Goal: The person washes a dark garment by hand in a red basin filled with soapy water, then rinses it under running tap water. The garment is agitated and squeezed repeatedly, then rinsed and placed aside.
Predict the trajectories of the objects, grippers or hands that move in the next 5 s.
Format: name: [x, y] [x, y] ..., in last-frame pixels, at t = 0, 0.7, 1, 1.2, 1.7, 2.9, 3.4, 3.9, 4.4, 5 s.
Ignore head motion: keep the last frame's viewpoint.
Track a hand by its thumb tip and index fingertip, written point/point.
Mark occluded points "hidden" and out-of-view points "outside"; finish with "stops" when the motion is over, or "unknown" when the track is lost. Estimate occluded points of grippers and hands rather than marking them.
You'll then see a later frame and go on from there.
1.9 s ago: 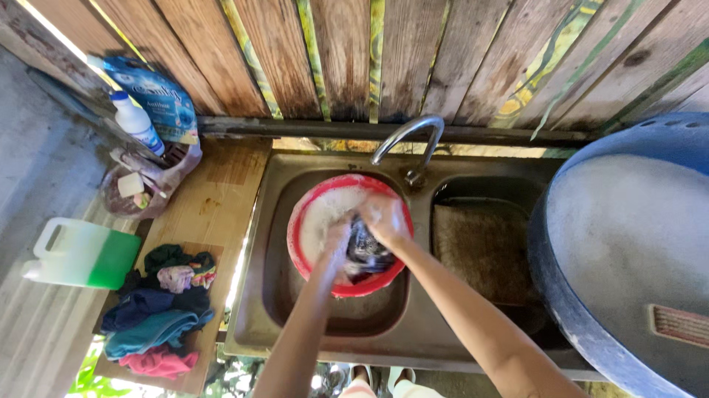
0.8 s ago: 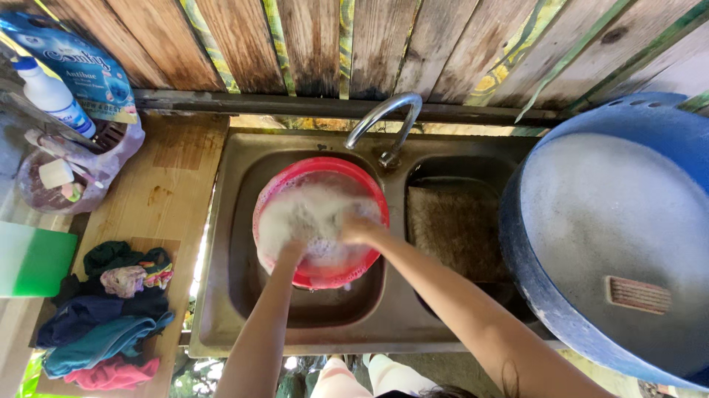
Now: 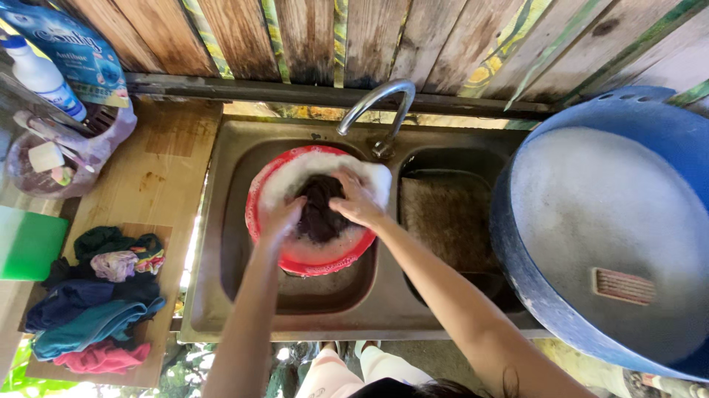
dark garment: [320, 208] [318, 215] [316, 217] [331, 224] [329, 227] [361, 196] [357, 209] [348, 207] [284, 243] [301, 252]
red plastic bucket: [314, 211] [314, 211] [314, 211] [314, 211] [314, 211] [314, 211] [314, 211] [314, 211] [314, 211] [334, 206]
left hand: [301, 194]/[298, 192] [298, 187]/[296, 185] [298, 192]/[312, 192] [316, 189]/[317, 198] [328, 249]/[323, 236] [350, 186]/[337, 159] [320, 200]/[353, 198] [341, 199]/[335, 189] [252, 244]/[257, 233] [277, 246]/[290, 243]
right hand: [332, 202]/[332, 167] [321, 196]/[337, 172] [313, 211]/[316, 201] [330, 196]/[340, 189] [336, 238]/[338, 226] [400, 195]/[361, 200] [372, 203]/[383, 155] [378, 188]/[349, 197] [335, 231]/[338, 220] [322, 286]/[337, 277]

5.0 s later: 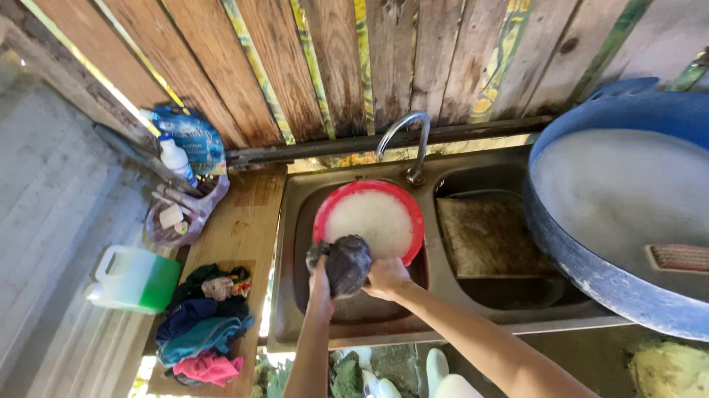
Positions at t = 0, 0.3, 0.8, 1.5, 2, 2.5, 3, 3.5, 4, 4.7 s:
dark garment: [343, 263] [358, 271] [388, 257] [442, 259] [489, 256] [530, 246] [439, 232] [351, 222] [374, 246] [374, 246]
red plastic bucket: [369, 228] [375, 239] [383, 264] [363, 251] [377, 238] [395, 222] [357, 236] [374, 234] [359, 226] [359, 226]
metal tap handle: [414, 177] [414, 177] [414, 177] [414, 177] [414, 177] [414, 177] [414, 177] [414, 177] [414, 177] [401, 160]
left hand: [324, 257]/[334, 258] [336, 264]/[344, 263] [377, 246]/[370, 249] [469, 250]/[441, 239] [535, 252]/[493, 230] [592, 247]/[542, 236] [460, 231]/[428, 224] [351, 209]/[328, 208] [370, 226]/[367, 218] [374, 231]/[373, 224]
right hand: [362, 285]/[375, 277] [376, 293]/[383, 283] [399, 289]/[400, 278] [433, 281]/[425, 266] [454, 270]/[452, 256] [482, 255]/[473, 244] [428, 246]/[423, 238] [394, 279]/[386, 269] [401, 205]/[397, 205] [388, 169]/[384, 169]

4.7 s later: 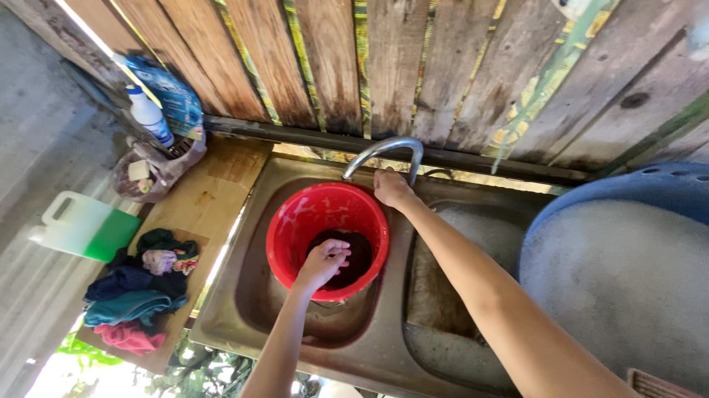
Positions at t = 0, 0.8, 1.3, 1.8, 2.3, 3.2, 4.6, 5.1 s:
dark garment: [347, 258] [347, 265] [356, 242] [342, 235] [352, 239] [355, 244] [348, 231] [348, 228]
metal tap handle: [397, 186] [376, 190] stops
left hand: [343, 255]/[346, 246] [351, 260]/[353, 247] [378, 199]/[375, 190] [338, 224]/[335, 214] [353, 193]/[359, 202] [374, 209]/[365, 205] [338, 207]/[332, 196] [335, 192]/[341, 192]
right hand: [383, 189]/[380, 186] [335, 188]/[332, 191] [356, 201]/[352, 193] [342, 209]/[346, 204] [343, 194]/[347, 193] [374, 207]/[372, 198] [375, 194]/[375, 198] [355, 195]/[367, 189]

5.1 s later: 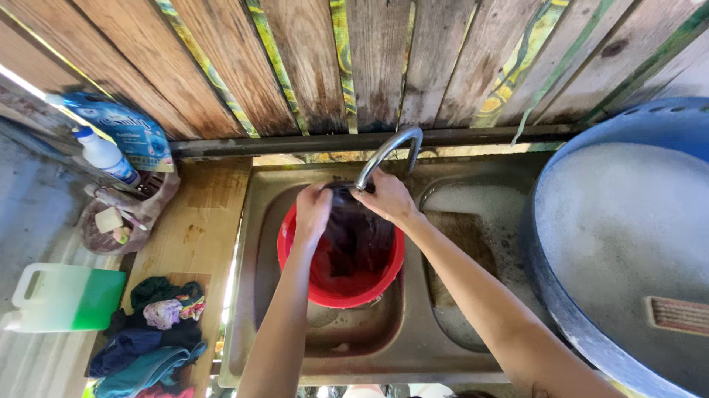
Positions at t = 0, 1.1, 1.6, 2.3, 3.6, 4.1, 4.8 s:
dark garment: [354, 227] [365, 242] [350, 226] [343, 206] [362, 214] [346, 205] [352, 214]
left hand: [332, 192]/[336, 190] [366, 193]/[362, 203] [342, 177]/[338, 172] [310, 199]/[309, 188] [370, 206]/[364, 192] [337, 198]/[324, 181] [361, 213]/[353, 191]
right hand: [356, 191]/[366, 182] [372, 187]/[367, 190] [371, 193]/[363, 192] [395, 183]/[381, 187] [377, 191]/[349, 204] [375, 190]/[357, 191] [368, 202]/[347, 206]

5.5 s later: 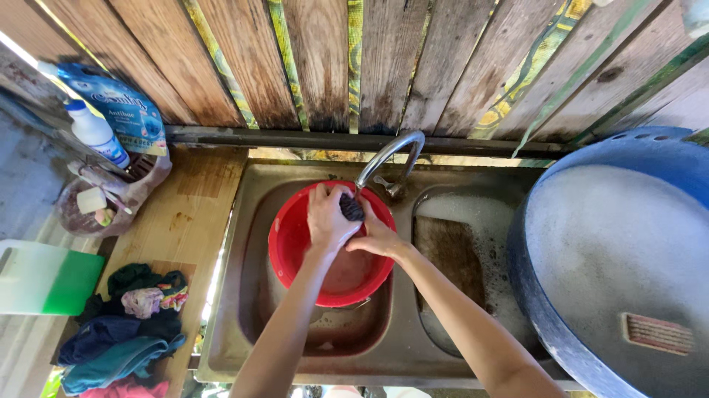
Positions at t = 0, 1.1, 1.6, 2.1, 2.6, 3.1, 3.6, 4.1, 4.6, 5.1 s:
dark garment: [350, 208] [350, 206] [356, 213] [349, 207] [347, 215] [325, 205] [354, 208] [382, 215] [365, 218] [336, 209]
left hand: [360, 216]/[350, 193] [325, 192]/[321, 173] [341, 199]/[329, 192] [335, 197]/[329, 191] [327, 195]/[343, 197] [324, 191]/[311, 187] [338, 187]/[325, 188] [382, 199]/[376, 185] [369, 199]/[364, 191] [311, 184]/[313, 187]
right hand: [347, 246]/[358, 195] [381, 179]/[370, 177] [375, 182]/[364, 185] [366, 189]/[365, 182] [342, 210]/[349, 196] [337, 186]/[331, 191] [356, 228]/[364, 188] [403, 198]/[393, 198] [376, 194]/[365, 201] [350, 189]/[346, 183]

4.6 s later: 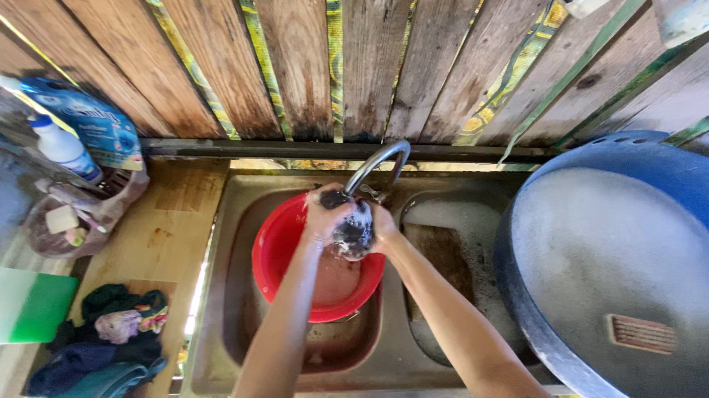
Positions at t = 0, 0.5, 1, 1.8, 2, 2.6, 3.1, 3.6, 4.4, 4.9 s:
dark garment: [350, 224] [320, 216] [327, 218] [332, 209] [336, 211] [354, 220] [358, 210] [321, 205] [348, 211] [357, 219]
left hand: [354, 205]/[348, 197] [294, 191]/[296, 194] [329, 204]/[320, 196] [345, 202]/[322, 192] [345, 203]/[324, 195] [341, 204]/[350, 205] [355, 184]/[346, 185] [316, 186]/[308, 185] [333, 195]/[324, 192] [325, 216]/[338, 213]
right hand: [361, 199]/[350, 206] [333, 195]/[329, 189] [341, 198]/[328, 204] [358, 201]/[346, 200] [353, 201]/[340, 203] [355, 225]/[360, 216] [374, 194]/[364, 197] [331, 186]/[325, 180] [372, 199]/[382, 182] [376, 193]/[370, 194]

